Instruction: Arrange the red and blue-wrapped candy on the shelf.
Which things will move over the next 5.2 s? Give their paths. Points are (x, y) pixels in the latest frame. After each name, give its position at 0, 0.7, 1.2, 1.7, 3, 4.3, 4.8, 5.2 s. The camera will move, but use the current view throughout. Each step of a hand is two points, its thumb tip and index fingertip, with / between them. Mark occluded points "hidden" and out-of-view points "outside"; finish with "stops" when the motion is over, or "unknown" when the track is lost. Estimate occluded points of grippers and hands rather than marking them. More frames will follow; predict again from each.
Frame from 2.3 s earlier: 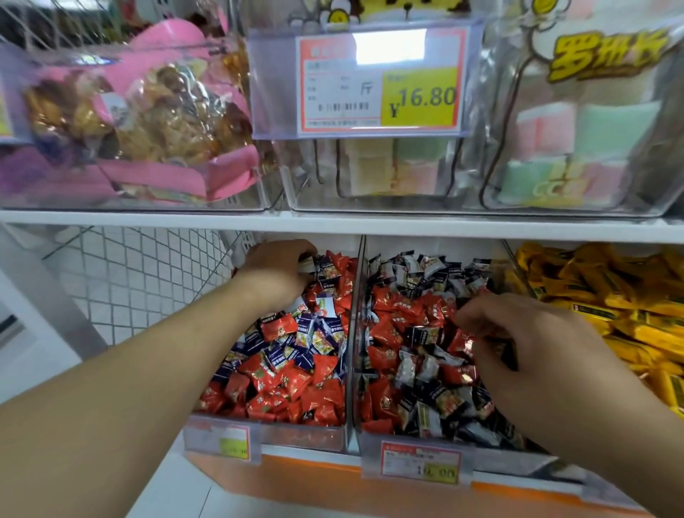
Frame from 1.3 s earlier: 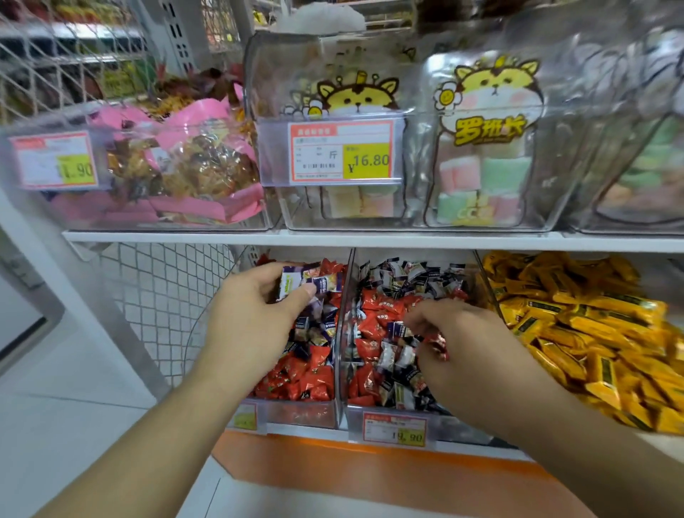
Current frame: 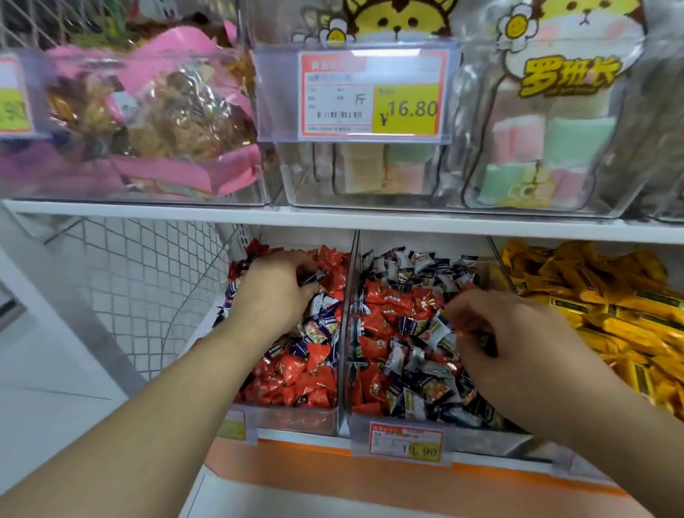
blue and white wrapped candy: hidden hidden hidden hidden hidden (299, 310) (359, 306) hidden
left hand: (317, 283)/(311, 264) (330, 287)/(308, 267) (317, 307)/(331, 272) (321, 331)/(328, 307) (408, 305)/(422, 266) (304, 315)/(308, 299) (380, 320)/(383, 254) (314, 328)/(319, 299)
right hand: (459, 335)/(439, 313) (468, 339)/(457, 321) (491, 335)/(469, 312) (465, 340)/(449, 314) (487, 342)/(473, 326) (468, 343)/(455, 327) (492, 342)/(474, 325) (475, 341)/(458, 313)

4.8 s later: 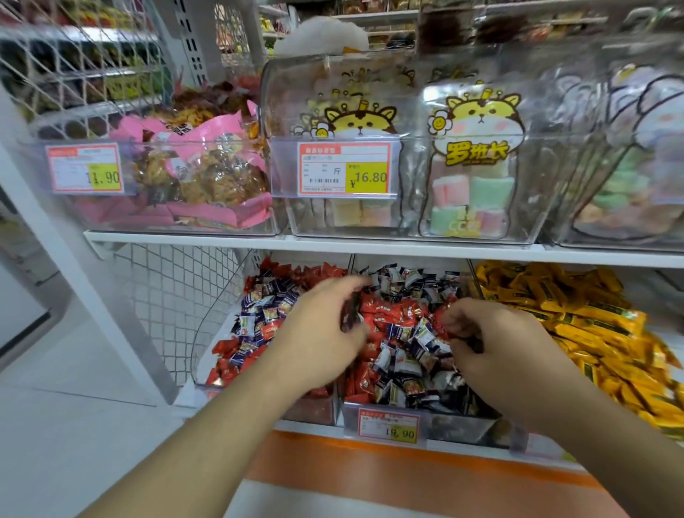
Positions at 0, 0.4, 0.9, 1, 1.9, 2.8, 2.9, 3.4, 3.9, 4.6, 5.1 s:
blue and white wrapped candy: hidden hidden (321, 328) (326, 326) (411, 316) hidden hidden hidden hidden hidden hidden
blue and white wrapped candy: hidden hidden hidden hidden hidden (319, 340) (319, 339) (358, 330) hidden hidden hidden
blue and white wrapped candy: hidden hidden hidden hidden hidden hidden hidden hidden (327, 340) (361, 312) hidden
left hand: (367, 324)/(370, 270) (316, 332)/(320, 308) (328, 330)/(329, 324) (333, 325)/(333, 316) (401, 322)/(409, 313) (319, 345)/(325, 328) (315, 344)/(323, 328) (374, 346)/(364, 302) (333, 347)/(341, 320) (378, 309)/(376, 326) (300, 299)/(287, 280)
right hand: (457, 342)/(442, 327) (444, 341)/(431, 318) (432, 347)/(418, 320) (432, 346)/(418, 321) (405, 327)/(396, 304) (439, 346)/(410, 323) (423, 344)/(401, 319) (370, 317)/(363, 316) (433, 335)/(415, 319) (368, 343)/(364, 317) (417, 337)/(412, 292)

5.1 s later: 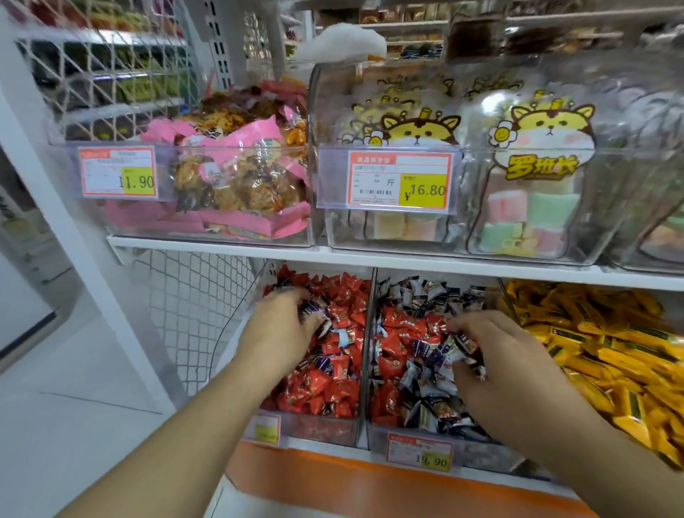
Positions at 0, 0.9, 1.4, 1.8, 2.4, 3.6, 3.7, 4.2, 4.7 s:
blue and white wrapped candy: (313, 312) (326, 302) hidden hidden hidden hidden hidden hidden hidden
blue and white wrapped candy: hidden hidden hidden hidden hidden (282, 306) (280, 300) (279, 309) (309, 306)
left hand: (322, 311)/(308, 290) (344, 302)/(329, 283) (415, 337)/(412, 303) (334, 339)/(331, 321) (336, 339)/(328, 325) (266, 330)/(238, 284) (255, 317)/(238, 282) (243, 307)/(242, 281) (254, 309)/(242, 286)
right hand: (452, 358)/(446, 309) (453, 356)/(442, 316) (478, 357)/(468, 316) (458, 359)/(446, 318) (447, 362)/(435, 323) (270, 314)/(279, 275) (260, 310)/(282, 279) (271, 316)/(279, 303) (305, 313)/(306, 294)

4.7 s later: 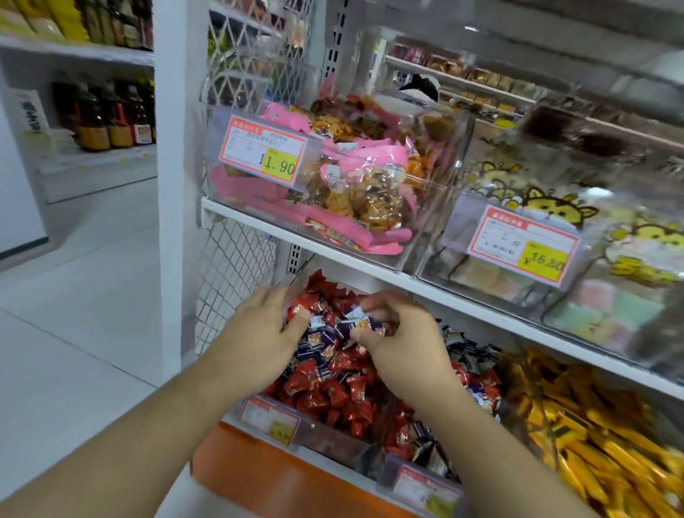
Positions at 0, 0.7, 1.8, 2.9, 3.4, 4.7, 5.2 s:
left hand: (308, 308)/(293, 281) (290, 319)/(289, 283) (291, 309)/(286, 310) (298, 330)/(298, 290) (322, 337)/(327, 326) (359, 378)/(371, 364) (367, 335)/(364, 308)
right hand: (355, 327)/(362, 310) (428, 370)/(427, 332) (333, 332)/(328, 314) (384, 348)/(376, 317) (358, 350)/(351, 347) (473, 394)/(478, 348) (465, 392)/(462, 355)

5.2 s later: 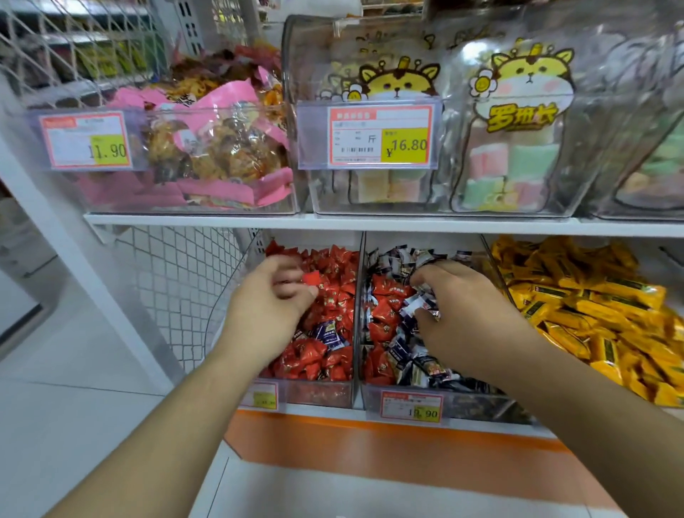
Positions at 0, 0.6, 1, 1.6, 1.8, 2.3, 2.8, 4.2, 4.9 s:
blue and white wrapped candy: (330, 336) (333, 341) (332, 337) (347, 307) (348, 294) hidden hidden hidden hidden
blue and white wrapped candy: hidden hidden hidden hidden hidden (310, 333) (312, 329) (348, 291) hidden
left hand: (315, 286)/(305, 262) (325, 345)/(344, 318) (334, 336)/(336, 330) (358, 314)/(359, 294) (354, 301)/(359, 279) (283, 303)/(297, 284) (313, 331)/(322, 309) (349, 304)/(338, 288) (295, 342)/(306, 327)
right hand: (422, 305)/(413, 271) (415, 314)/(406, 294) (411, 316)/(405, 297) (376, 306)/(372, 291) (442, 272)/(439, 246) (434, 299)/(421, 262) (419, 308)/(405, 282) (383, 314)/(369, 261) (427, 305)/(418, 278)

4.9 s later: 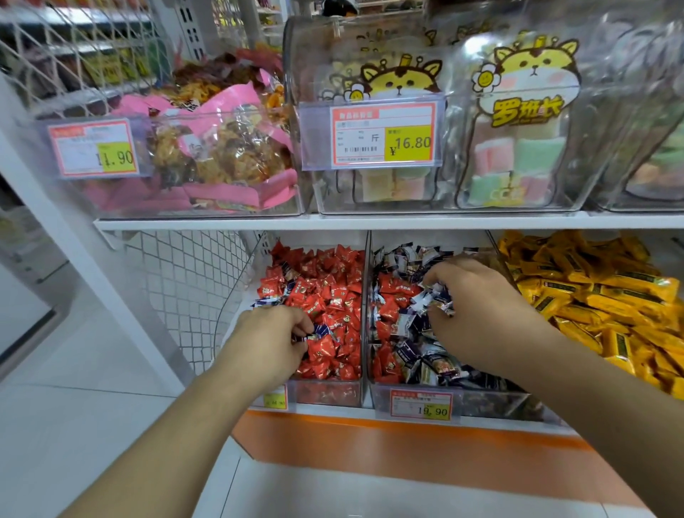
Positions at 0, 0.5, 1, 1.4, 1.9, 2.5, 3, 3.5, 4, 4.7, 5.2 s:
blue and white wrapped candy: (315, 333) (367, 309) hidden hidden hidden hidden hidden hidden hidden hidden hidden
blue and white wrapped candy: hidden hidden (322, 331) (324, 333) (326, 317) (411, 293) hidden hidden hidden hidden hidden
blue and white wrapped candy: hidden hidden hidden hidden hidden hidden (261, 313) (261, 309) (280, 300) (435, 284) hidden
left hand: (303, 342)/(314, 327) (359, 318)/(350, 284) (318, 332)/(321, 317) (326, 336)/(328, 323) (312, 309)/(316, 314) (369, 308)/(365, 284) (240, 308)/(237, 272) (230, 307)/(232, 269) (232, 301)/(234, 266) (303, 325)/(291, 299) (292, 325)/(294, 304)
right hand: (434, 303)/(425, 276) (382, 324)/(364, 279) (430, 302)/(418, 284) (423, 309)/(411, 293) (422, 308)/(410, 294) (406, 296)/(412, 291) (387, 310)/(375, 277) (254, 326)/(247, 294) (275, 310)/(264, 304) (410, 294)/(419, 263) (422, 297)/(414, 275)

